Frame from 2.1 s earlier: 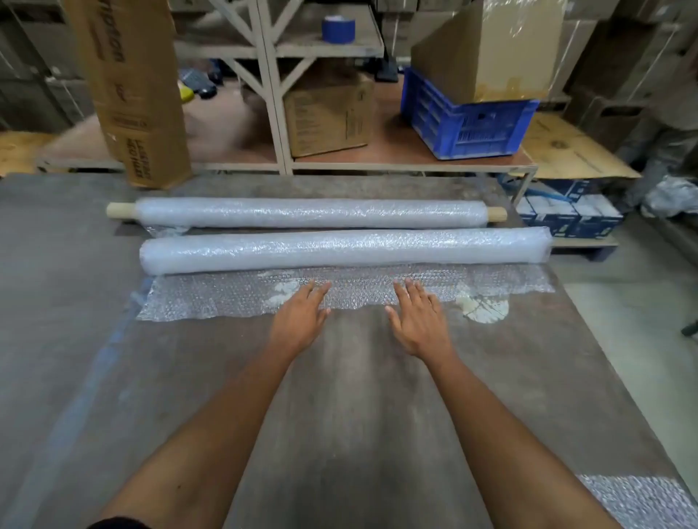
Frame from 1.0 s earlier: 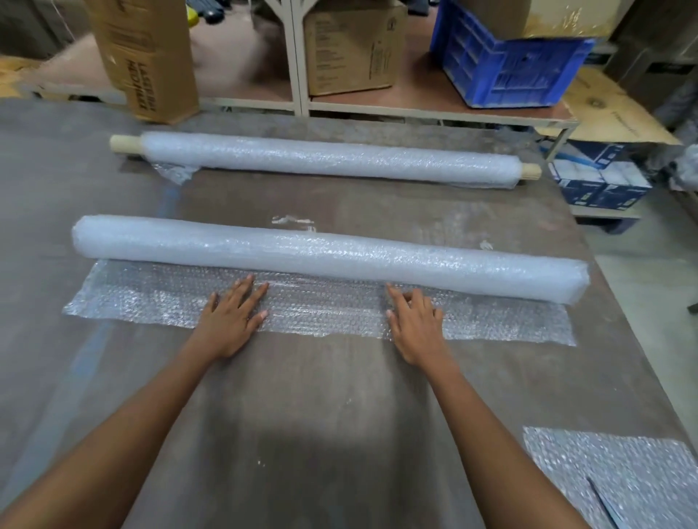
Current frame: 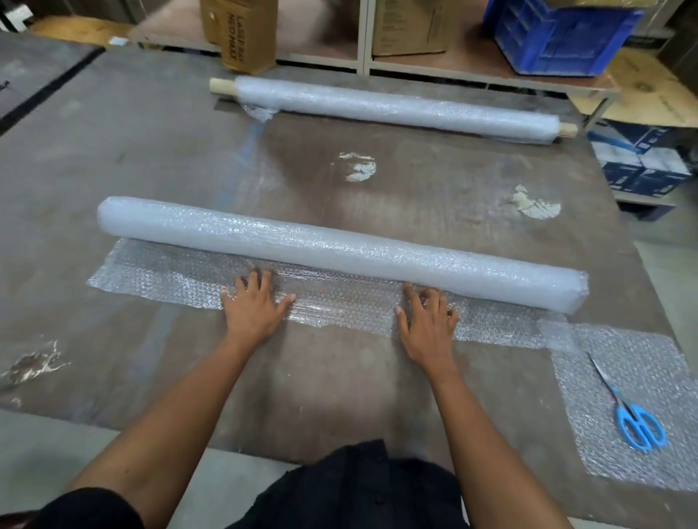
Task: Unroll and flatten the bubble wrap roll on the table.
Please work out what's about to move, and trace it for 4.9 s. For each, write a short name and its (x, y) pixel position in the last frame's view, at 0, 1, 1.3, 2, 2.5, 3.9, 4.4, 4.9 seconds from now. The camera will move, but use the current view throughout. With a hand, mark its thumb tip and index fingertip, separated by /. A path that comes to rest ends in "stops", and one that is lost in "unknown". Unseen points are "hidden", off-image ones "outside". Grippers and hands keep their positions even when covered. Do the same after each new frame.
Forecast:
coreless bubble wrap roll with loose sheet: (340, 252) (292, 317) (286, 327) (276, 324) (274, 306) (283, 285) (294, 271) (308, 258)
left hand: (293, 295)/(265, 277) (237, 373)/(218, 336) (234, 388)/(211, 350) (301, 394)/(316, 362) (299, 395)/(314, 362) unknown
right hand: (401, 311)/(408, 292) (364, 394)/(385, 361) (363, 404)/(382, 368) (321, 363)/(317, 341) (319, 343)/(316, 306) (345, 306)/(337, 279) (354, 292)/(350, 268) (387, 282)/(374, 258)

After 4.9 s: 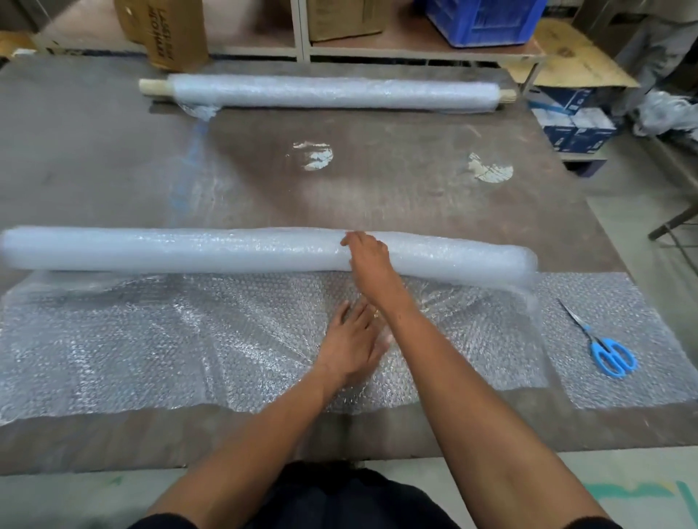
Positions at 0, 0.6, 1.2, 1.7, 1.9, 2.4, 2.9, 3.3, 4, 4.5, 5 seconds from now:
coreless bubble wrap roll with loose sheet: (278, 251) (289, 234) (286, 212) (280, 202) (285, 196) (285, 189) (279, 189) (275, 190) (259, 199) (261, 192) (253, 180)
left hand: (388, 335)/(384, 309) (382, 325)/(343, 288) (340, 303)/(337, 278) (339, 309)/(307, 274) (339, 310)/(308, 275) (337, 316)/(302, 280) (292, 277)/(265, 253) (155, 217)/(148, 205) (167, 225)/(145, 232) (163, 188)/(161, 184) (156, 202)/(146, 168)
right hand: (362, 263)/(346, 241) (357, 245)/(367, 223) (362, 227)/(368, 204) (366, 219)/(373, 195) (349, 203)/(372, 187) (341, 195)/(368, 174) (315, 209)/(324, 200) (204, 241)/(210, 211) (158, 271)/(178, 237) (156, 284)/(177, 258) (134, 280)/(158, 250)

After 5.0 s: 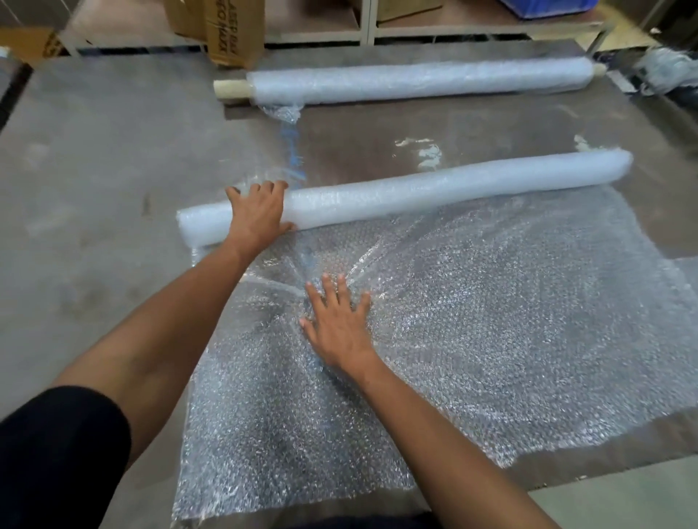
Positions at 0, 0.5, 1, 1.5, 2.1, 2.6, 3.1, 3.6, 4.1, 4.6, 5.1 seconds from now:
coreless bubble wrap roll with loose sheet: (414, 193) (400, 175) (399, 161) (401, 168) (417, 167) (430, 138) (422, 133) (428, 124) (462, 112) (463, 125) (475, 151)
left hand: (293, 225)/(279, 188) (316, 221)/(299, 187) (314, 181)/(296, 147) (414, 154)/(414, 130) (498, 173)/(463, 147) (492, 134)/(486, 108) (489, 132)/(492, 110) (495, 143)/(508, 120) (507, 198)/(490, 171) (445, 332)/(401, 298) (446, 387)/(385, 354)
right hand: (303, 316)/(314, 279) (288, 305)/(302, 268) (299, 274)/(316, 242) (453, 206)/(473, 184) (487, 211)/(495, 189) (504, 195)/(507, 177) (507, 184)/(520, 164) (512, 183)/(527, 166) (546, 215)/(559, 194) (559, 284)/(576, 263) (584, 338)/(592, 312)

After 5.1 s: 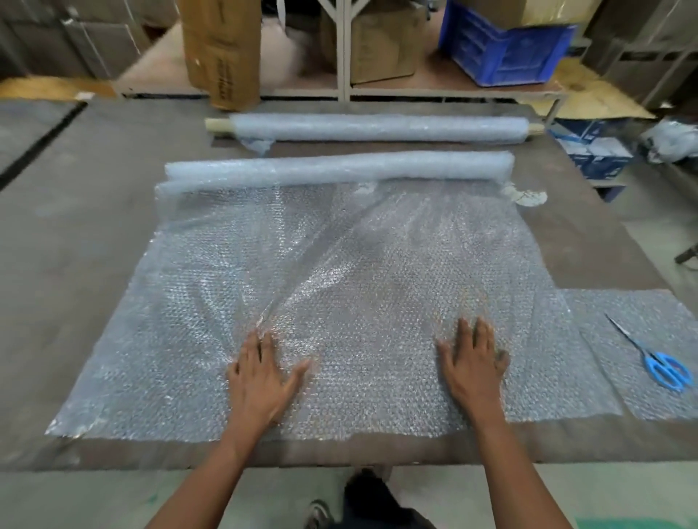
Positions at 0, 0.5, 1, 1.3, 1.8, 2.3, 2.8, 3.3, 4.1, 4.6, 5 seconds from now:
coreless bubble wrap roll with loose sheet: (344, 169) (342, 171) (350, 173) (348, 173) (353, 174) (361, 176) (376, 181) (384, 191) (379, 191) (354, 183) (332, 175)
left hand: (301, 359)/(262, 328) (277, 370)/(236, 338) (272, 354)/(241, 320) (282, 362)/(267, 322) (237, 285)/(235, 269) (211, 242)/(204, 222) (192, 166)/(199, 152) (210, 182)/(209, 159) (217, 176)/(208, 154) (248, 201)/(230, 168) (317, 287)/(312, 259)
right hand: (444, 340)/(467, 323) (404, 362)/(423, 333) (346, 339)/(361, 305) (300, 315)/(310, 283) (259, 284)/(273, 258) (226, 232)/(244, 208) (224, 210)/(243, 190) (227, 203)/(247, 189) (297, 189)/(323, 183) (310, 213)/(330, 203) (339, 276)/(365, 260)

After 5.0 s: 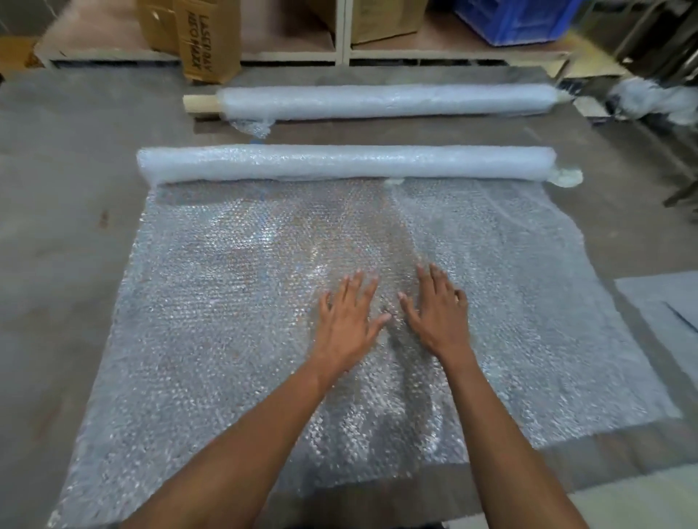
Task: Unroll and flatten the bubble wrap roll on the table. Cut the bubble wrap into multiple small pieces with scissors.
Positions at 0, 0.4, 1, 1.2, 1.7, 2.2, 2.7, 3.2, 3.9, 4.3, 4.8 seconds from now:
blue-handled scissors: (685, 319) (685, 319) (685, 319) (685, 319) (685, 319) (685, 319) (685, 319) (675, 333) (672, 323) (650, 308) (636, 280)
small square bubble wrap piece: (667, 316) (667, 316) (667, 316) (667, 316) (667, 316) (667, 316) (667, 316) (667, 316) (669, 330) (660, 326) (669, 334)
left hand: (386, 314)/(371, 279) (414, 372)/(384, 332) (496, 413)/(463, 369) (501, 417)/(473, 373) (514, 423)/(481, 377) (584, 398)/(559, 351) (594, 395)/(569, 360) (689, 358)/(673, 354) (689, 357)/outside (686, 359)/(685, 367) outside
right hand: (406, 297)/(428, 271) (498, 362)/(520, 329) (575, 373)/(579, 338) (585, 379)/(586, 343) (600, 379)/(611, 343) (609, 369)/(624, 340) (621, 364)/(627, 340) outside outside outside outside/(689, 301)

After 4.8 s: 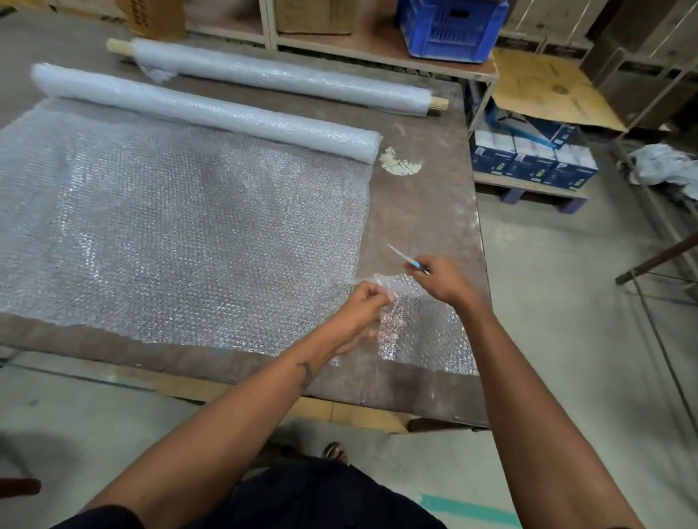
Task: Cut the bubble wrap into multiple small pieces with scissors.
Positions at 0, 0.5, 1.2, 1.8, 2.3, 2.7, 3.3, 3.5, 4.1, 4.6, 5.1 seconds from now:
blue-handled scissors: (417, 265) (393, 275) (403, 276) (399, 279) (372, 259) (357, 252) (355, 262) (352, 301) (349, 327) (355, 314) (331, 305)
small square bubble wrap piece: (432, 324) (414, 344) (355, 332) (327, 326) (295, 294) (290, 294) (284, 293) (282, 291) (284, 291) stops
left hand: (395, 295)/(385, 298) (395, 323)/(396, 312) (321, 309)/(338, 287) (289, 303)/(291, 299) (247, 275)/(247, 245) (241, 273)/(239, 244) (245, 296)/(221, 263) (236, 313)/(221, 271) (222, 321)/(226, 311) (232, 319)/(222, 290) (264, 311)/(260, 278)
right hand: (411, 275)/(406, 272) (389, 284)/(379, 284) (389, 292)/(395, 295) (385, 292)/(390, 295) (354, 260)/(360, 267) (344, 253)/(350, 260) (340, 264)/(360, 267) (339, 306)/(356, 317) (332, 335)/(353, 344) (340, 314)/(353, 320) (329, 307)/(335, 282)

